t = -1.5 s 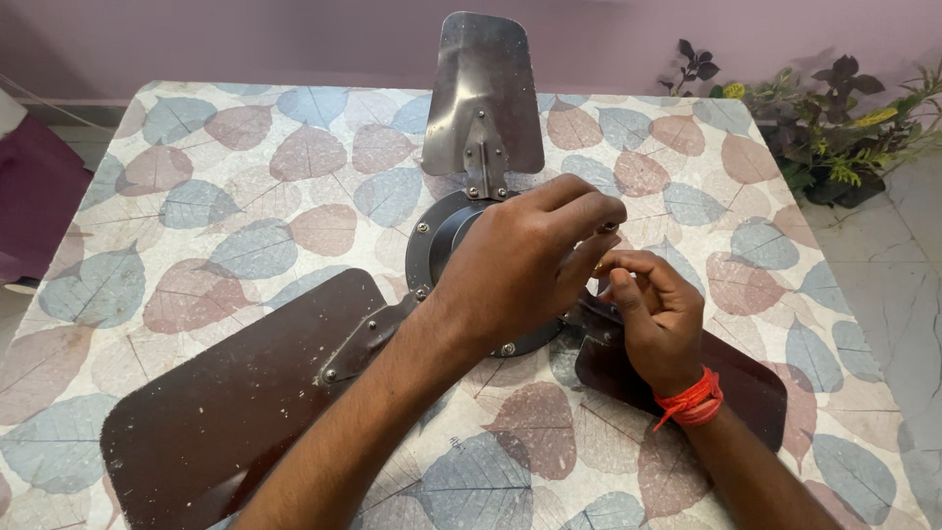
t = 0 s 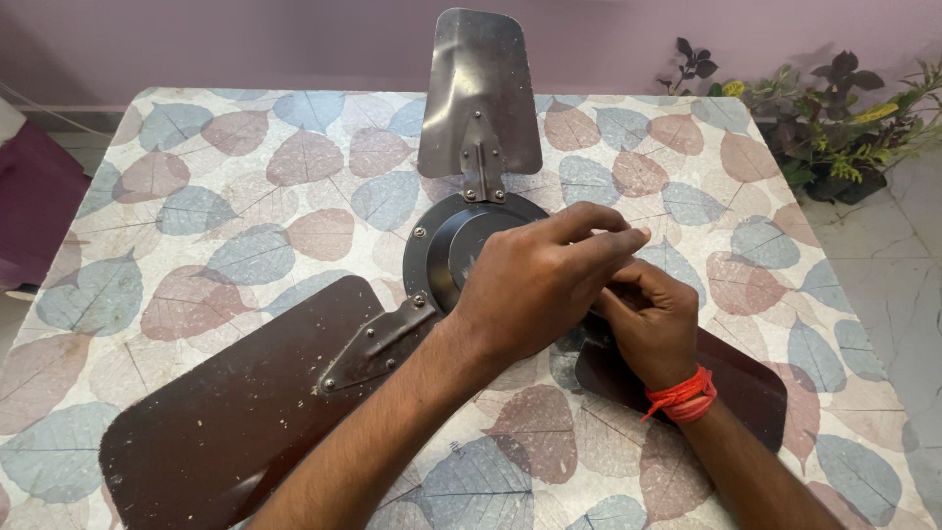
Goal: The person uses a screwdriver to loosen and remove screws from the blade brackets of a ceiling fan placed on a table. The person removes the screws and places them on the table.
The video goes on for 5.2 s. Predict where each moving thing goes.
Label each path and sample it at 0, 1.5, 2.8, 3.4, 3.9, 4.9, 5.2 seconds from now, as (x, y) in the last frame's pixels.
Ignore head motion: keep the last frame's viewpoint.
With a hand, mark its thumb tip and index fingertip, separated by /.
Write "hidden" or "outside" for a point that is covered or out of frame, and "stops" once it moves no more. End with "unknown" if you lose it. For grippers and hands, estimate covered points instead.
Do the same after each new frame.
yellow-handled screwdriver: hidden hidden (614, 242) (676, 238) (653, 235) (629, 279) (631, 278)
left hand: (618, 253)/(634, 235) (607, 245)/(635, 228) (581, 254)/(569, 192) (520, 248)/(565, 214) (519, 257)/(569, 227) (574, 277)/(590, 236) (575, 273)/(585, 243)
right hand: (591, 285)/(595, 278) (593, 285)/(598, 285) (589, 284)/(597, 269) (630, 280)/(727, 187) (610, 274)/(725, 187) (585, 310)/(664, 235) (586, 312)/(660, 240)

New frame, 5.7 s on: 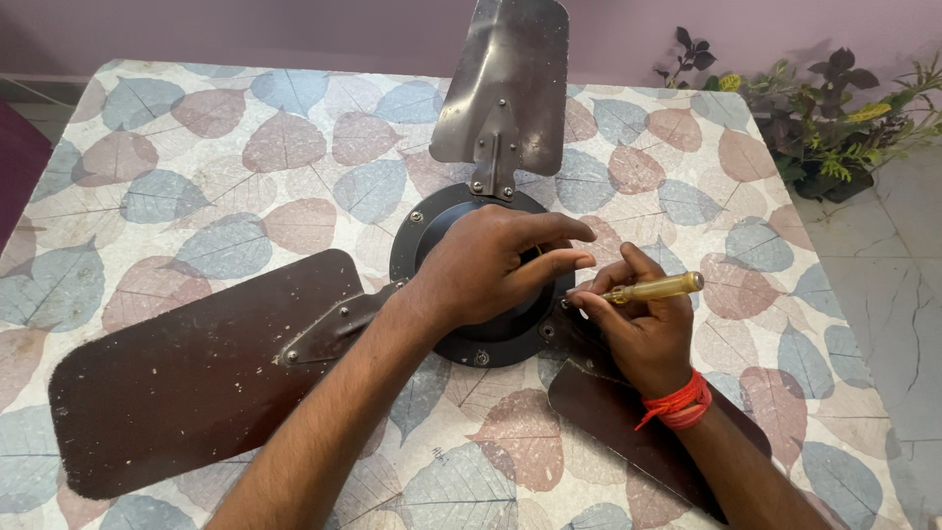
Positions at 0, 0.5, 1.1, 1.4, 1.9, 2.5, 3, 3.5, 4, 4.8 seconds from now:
yellow-handled screwdriver: (640, 291) (638, 290) (634, 286) (633, 283) (620, 278) (619, 278) (619, 277) (620, 278) (623, 275) (613, 280)
left hand: (581, 262)/(587, 241) (629, 281)/(628, 228) (647, 299)/(692, 286) (637, 281)/(677, 257) (636, 283)/(657, 261) (636, 283)/(651, 261) (635, 283)/(647, 257) (636, 289)/(643, 260) (634, 281)/(647, 256) (629, 266)/(668, 250)
right hand: (587, 300)/(614, 243) (586, 299)/(591, 277) (581, 296)/(590, 280) (577, 299)/(587, 284) (574, 302)/(576, 292) (577, 302)/(579, 291) (577, 302)/(579, 289) (576, 303)/(576, 289) (574, 304)/(575, 294) (580, 301)/(589, 272)

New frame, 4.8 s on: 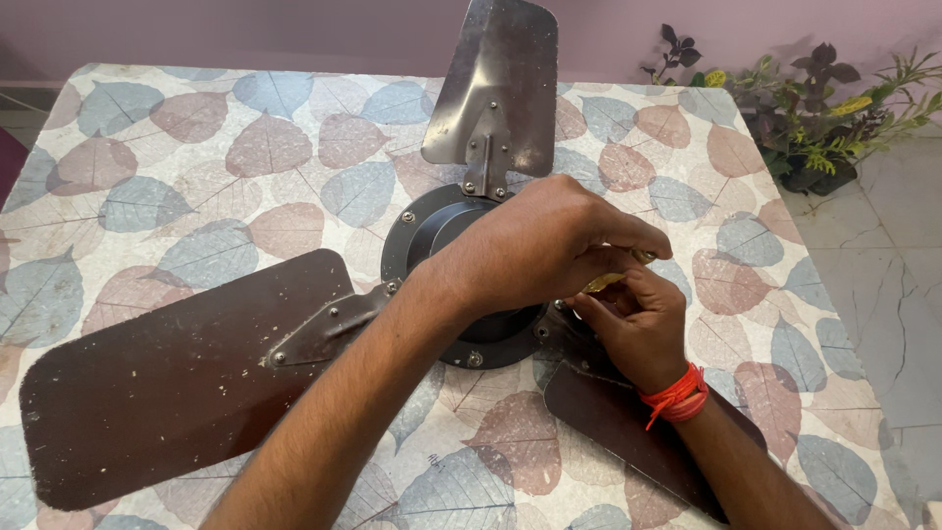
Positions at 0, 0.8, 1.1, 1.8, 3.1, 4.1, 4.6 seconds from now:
left hand: (626, 264)/(664, 247) (638, 263)/(675, 237) (634, 262)/(667, 235) (633, 264)/(660, 247) (630, 272)/(692, 220) (614, 268)/(679, 230) (627, 286)/(660, 236)
right hand: (576, 300)/(584, 271) (577, 296)/(584, 286) (575, 298)/(584, 283) (569, 299)/(582, 287) (577, 294)/(621, 323) (577, 298)/(599, 311) (575, 296)/(610, 307)

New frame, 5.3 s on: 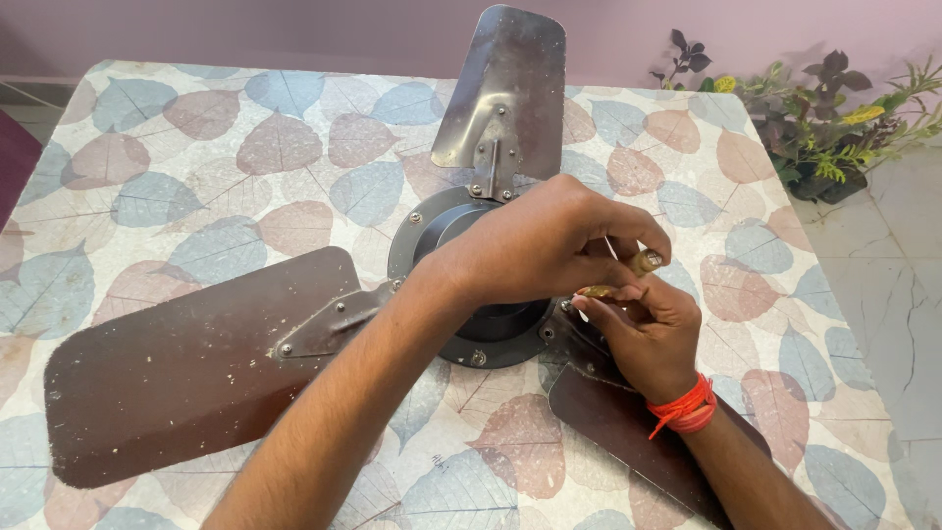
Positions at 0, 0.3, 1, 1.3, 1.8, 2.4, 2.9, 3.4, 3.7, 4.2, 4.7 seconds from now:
yellow-handled screwdriver: (618, 280) (619, 272) (614, 268) (616, 270) (617, 281) (615, 272) (614, 278) (613, 275) (607, 260) stops
left hand: (640, 286)/(665, 250) (637, 278)/(671, 238) (633, 268)/(626, 236) (641, 277)/(628, 237) (628, 271)/(681, 248) (631, 266)/(675, 234) (638, 274)/(651, 243) (625, 259)/(627, 222) (606, 199)/(619, 187) (534, 130)/(536, 146) (538, 171)/(543, 168)
right hand: (582, 303)/(593, 297) (585, 299)/(606, 292) (583, 304)/(592, 275) (578, 306)/(585, 278) (577, 304)/(585, 291) (681, 280)/(705, 232) (642, 252)/(654, 259) (641, 256)/(664, 292) (626, 238)/(644, 265) (620, 240)/(640, 262) (626, 265)/(603, 220)

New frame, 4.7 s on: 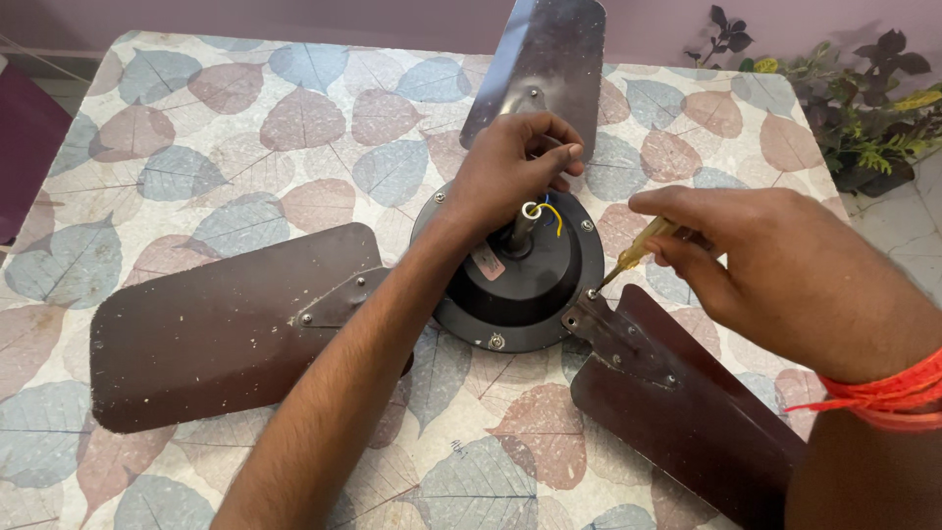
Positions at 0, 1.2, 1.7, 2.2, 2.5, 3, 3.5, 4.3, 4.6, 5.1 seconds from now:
yellow-handled screwdriver: (640, 247) (625, 277) (624, 281) (628, 280) (627, 284) (635, 279) (633, 283) (641, 282) stops
right hand: (662, 253)/(639, 204) (629, 289)/(610, 276) (637, 283)/(619, 278) (625, 302)/(617, 280) (628, 276)/(644, 257) (623, 300)/(627, 272) (618, 275)/(643, 241) (627, 302)/(637, 268) (622, 290)/(644, 274) (634, 304)/(637, 264)

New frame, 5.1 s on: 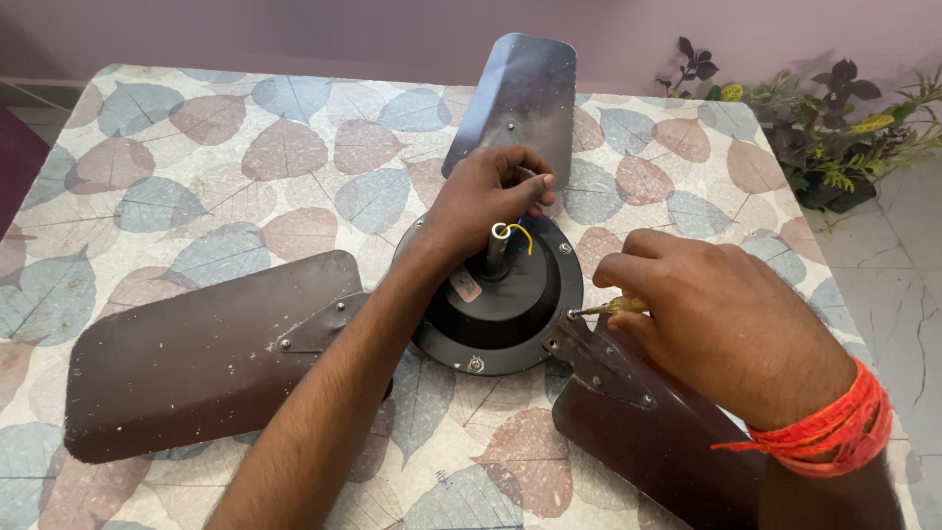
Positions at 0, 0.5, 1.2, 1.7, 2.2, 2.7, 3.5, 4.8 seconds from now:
yellow-handled screwdriver: (621, 305) (617, 302) (616, 305) (607, 301) (603, 288) (613, 287) (614, 289) (609, 296)
right hand: (611, 327)/(612, 288) (600, 307)/(612, 272) (602, 300)/(596, 265) (606, 283)/(618, 238) (590, 309)/(587, 270) (614, 304)/(601, 279) (608, 274)/(609, 241) (607, 326)/(579, 264)

